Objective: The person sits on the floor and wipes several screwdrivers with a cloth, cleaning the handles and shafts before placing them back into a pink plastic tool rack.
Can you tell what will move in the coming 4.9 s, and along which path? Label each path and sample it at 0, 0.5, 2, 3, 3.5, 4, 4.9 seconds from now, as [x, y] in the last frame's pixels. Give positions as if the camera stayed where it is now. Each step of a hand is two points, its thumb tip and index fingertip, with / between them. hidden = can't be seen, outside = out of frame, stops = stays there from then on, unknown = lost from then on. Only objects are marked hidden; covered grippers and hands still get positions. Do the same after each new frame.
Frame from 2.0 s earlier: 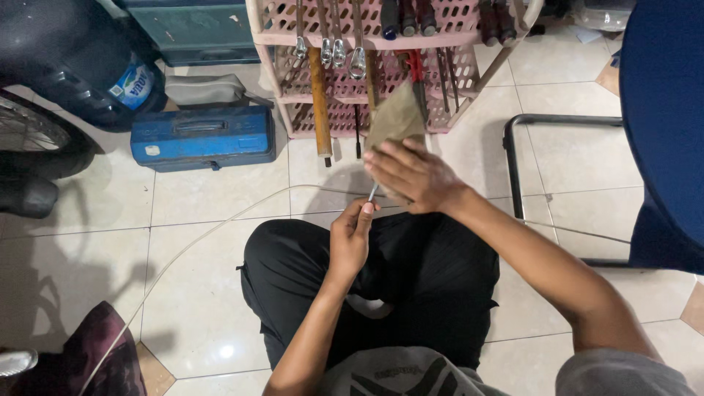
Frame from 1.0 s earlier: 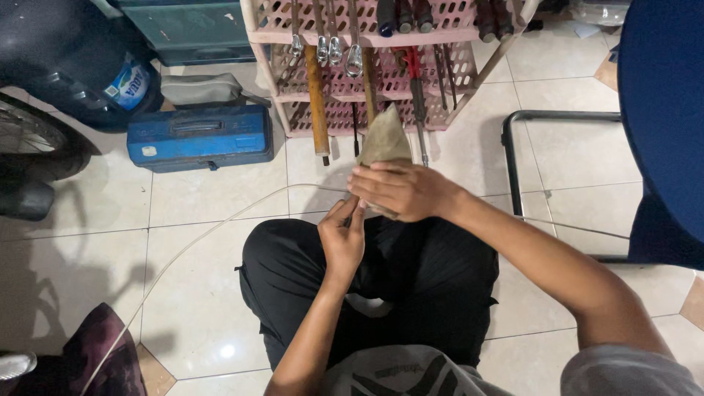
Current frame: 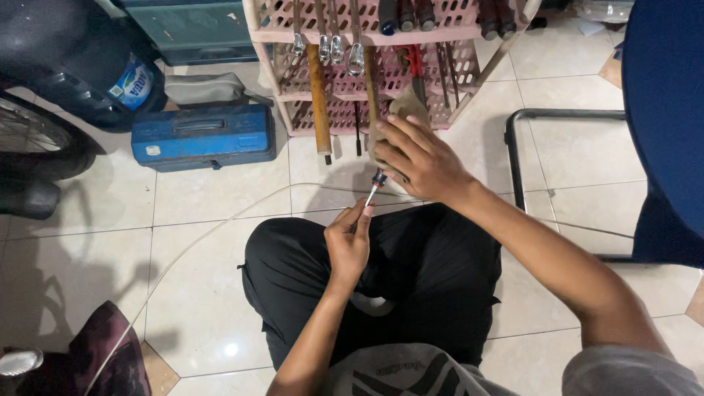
olive-brown cloth: [403, 116] [400, 133] [390, 112] [364, 136] [370, 137] [387, 158] [411, 167]
screwdriver with black and red handle: [376, 185] [382, 197] [383, 180] [361, 186] [368, 181] [375, 175] [365, 169]
left hand: [369, 207]/[368, 198] [377, 203]/[377, 195] [376, 201]/[383, 196] [361, 200]/[370, 191] [368, 202]/[380, 200] [372, 201]/[384, 203] [326, 179]/[335, 169]
right hand: [380, 174]/[377, 149] [379, 188]/[384, 176] [388, 156]/[373, 130] [368, 171]/[380, 135] [382, 154]/[391, 128] [408, 145]/[386, 137] [419, 146]/[410, 136]

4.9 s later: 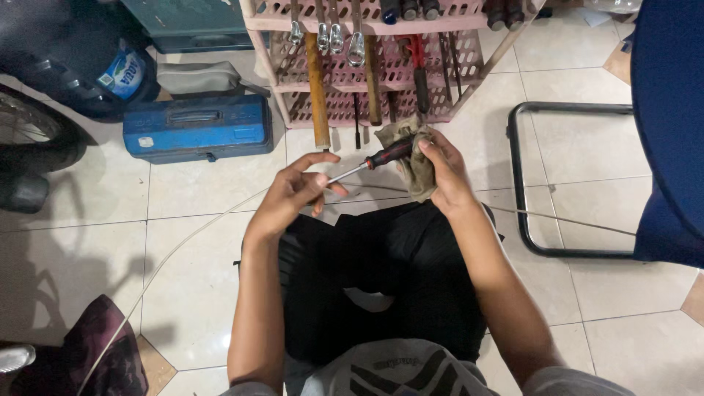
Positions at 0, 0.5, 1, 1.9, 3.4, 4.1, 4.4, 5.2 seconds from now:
olive-brown cloth: [414, 163] [389, 184] [393, 217] [478, 128] [410, 179] [415, 171] [433, 135] [404, 145]
screwdriver with black and red handle: [366, 165] [344, 159] [326, 151] [378, 183] [390, 197] [387, 204] [385, 193] [378, 193]
left hand: [327, 175]/[336, 164] [370, 175]/[364, 152] [335, 160]/[349, 158] [373, 191]/[384, 198] [379, 208]/[390, 213] [380, 204]/[388, 217] [375, 203]/[386, 210] [373, 200]/[385, 202]
right hand: [422, 141]/[413, 131] [405, 159]/[390, 154] [422, 200]/[390, 195] [471, 153]/[485, 125] [405, 184]/[397, 166] [387, 214]/[373, 187] [397, 181]/[386, 159] [387, 184]/[366, 166]

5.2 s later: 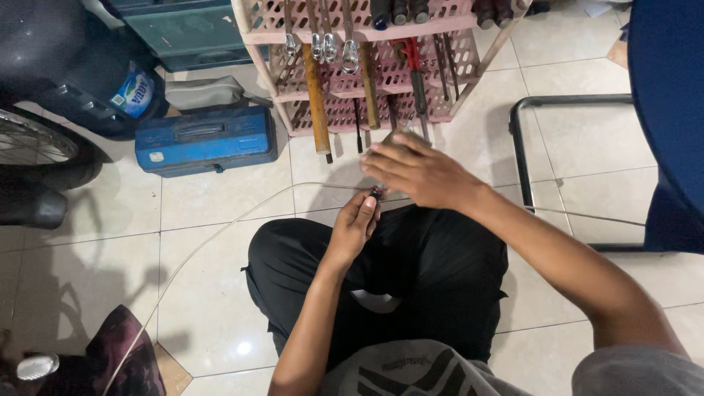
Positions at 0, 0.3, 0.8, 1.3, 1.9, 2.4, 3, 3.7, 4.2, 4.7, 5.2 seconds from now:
olive-brown cloth: [400, 141] [398, 145] [399, 149] [395, 156] [395, 137] [398, 138] [431, 112] [399, 146] [400, 145] [402, 144] [412, 147]
screwdriver with black and red handle: [377, 190] [383, 196] [388, 197] [387, 201] [384, 183] [378, 182] [384, 180] [392, 183] [394, 192] [395, 192] [399, 195]
left hand: [373, 197]/[386, 199] [369, 194]/[392, 206] [374, 196]/[395, 210] [376, 196]/[397, 211] [388, 199]/[377, 192] [377, 198]/[364, 190] [382, 196]/[370, 187] [388, 195]/[393, 186] [378, 195]/[401, 210] [378, 198]/[395, 214] [380, 201]/[399, 218]
right hand: [386, 180]/[364, 164] [387, 197]/[367, 173] [391, 199]/[371, 181] [394, 203]/[374, 183] [402, 182]/[380, 163] [393, 185]/[376, 161] [408, 169]/[400, 141] [393, 196]/[378, 177] [400, 199]/[385, 178] [400, 190]/[386, 174] [409, 190]/[395, 174]

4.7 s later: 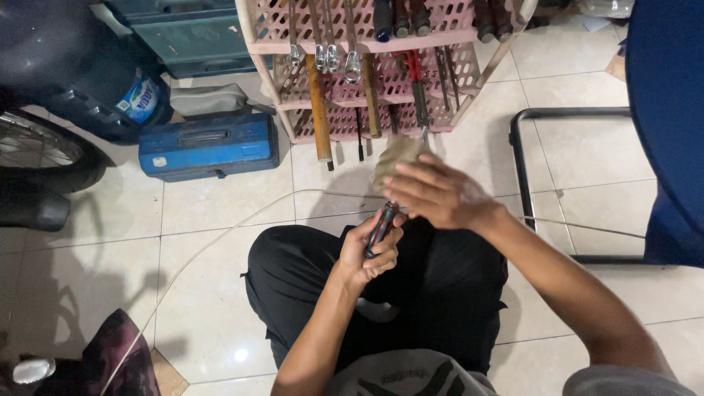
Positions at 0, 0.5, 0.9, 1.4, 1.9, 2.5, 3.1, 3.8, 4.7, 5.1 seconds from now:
olive-brown cloth: [400, 158] [410, 161] [402, 181] [406, 173] [395, 163] [409, 185] [373, 192] stops
screwdriver with black and red handle: [394, 202] [398, 205] [396, 218] [391, 208] [381, 202] [356, 197] [359, 194] [389, 183] [396, 189] [397, 178]
left hand: [377, 208]/[394, 224] [379, 212]/[397, 229] [382, 220]/[397, 237] [395, 222]/[388, 218] [385, 216]/[372, 207] [364, 211]/[355, 209] [366, 212]/[355, 209] [374, 213]/[372, 197] [362, 209]/[374, 236] [374, 210]/[396, 242]
right hand: [399, 201]/[385, 185] [408, 201]/[394, 185] [406, 228]/[392, 212] [396, 210]/[386, 194] [388, 200]/[373, 187] [435, 164]/[413, 168] [409, 160]/[397, 156] [413, 158]/[408, 152] [437, 143]/[434, 138] [409, 178]/[408, 164]

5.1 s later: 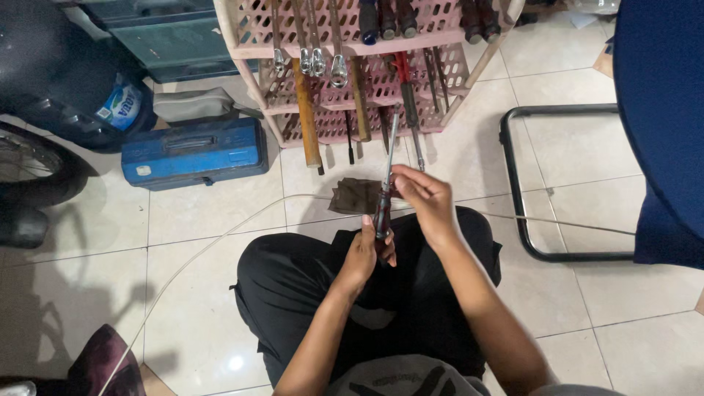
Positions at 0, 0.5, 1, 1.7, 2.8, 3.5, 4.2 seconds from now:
screwdriver with black and red handle: [387, 181] [408, 148] [437, 9] outside outside stops
left hand: [365, 215]/[388, 245] [411, 194]/[406, 202] [450, 41]/[438, 12] [450, 10]/outside [448, 30]/[459, 3] [443, 31]/[457, 4] [441, 38]/[440, 7]
right hand: [399, 181]/[397, 166] [418, 181]/[422, 158] [455, 55]/[460, 22] [470, 24]/outside [486, 21]/outside [482, 25]/[474, 1] [467, 40]/[477, 19]

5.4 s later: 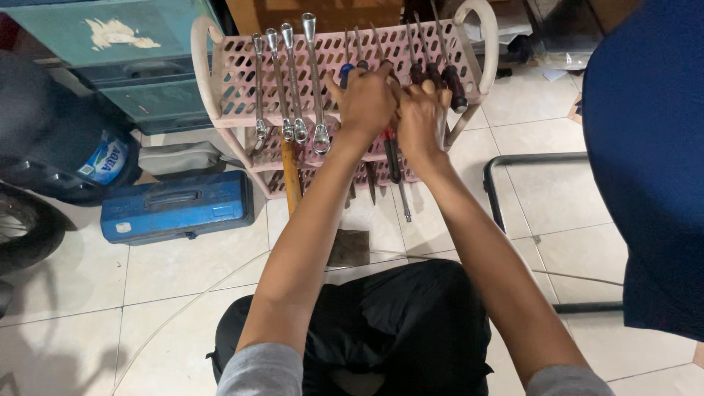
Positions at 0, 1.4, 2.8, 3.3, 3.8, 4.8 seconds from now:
screwdriver with black and red handle: [384, 62] [374, 258] [353, 261] [361, 267] [340, 275] [347, 277]
left hand: [384, 87]/[389, 73] [305, 227]/[322, 224] [271, 262]/[284, 252] [303, 266]/[317, 260] [336, 269]/[343, 255] [345, 284]/[348, 262]
right hand: [396, 108]/[391, 80] [434, 302]/[442, 278] [418, 259]/[412, 265] [418, 282]/[420, 262] [373, 325]/[366, 305] [360, 328]/[360, 302]

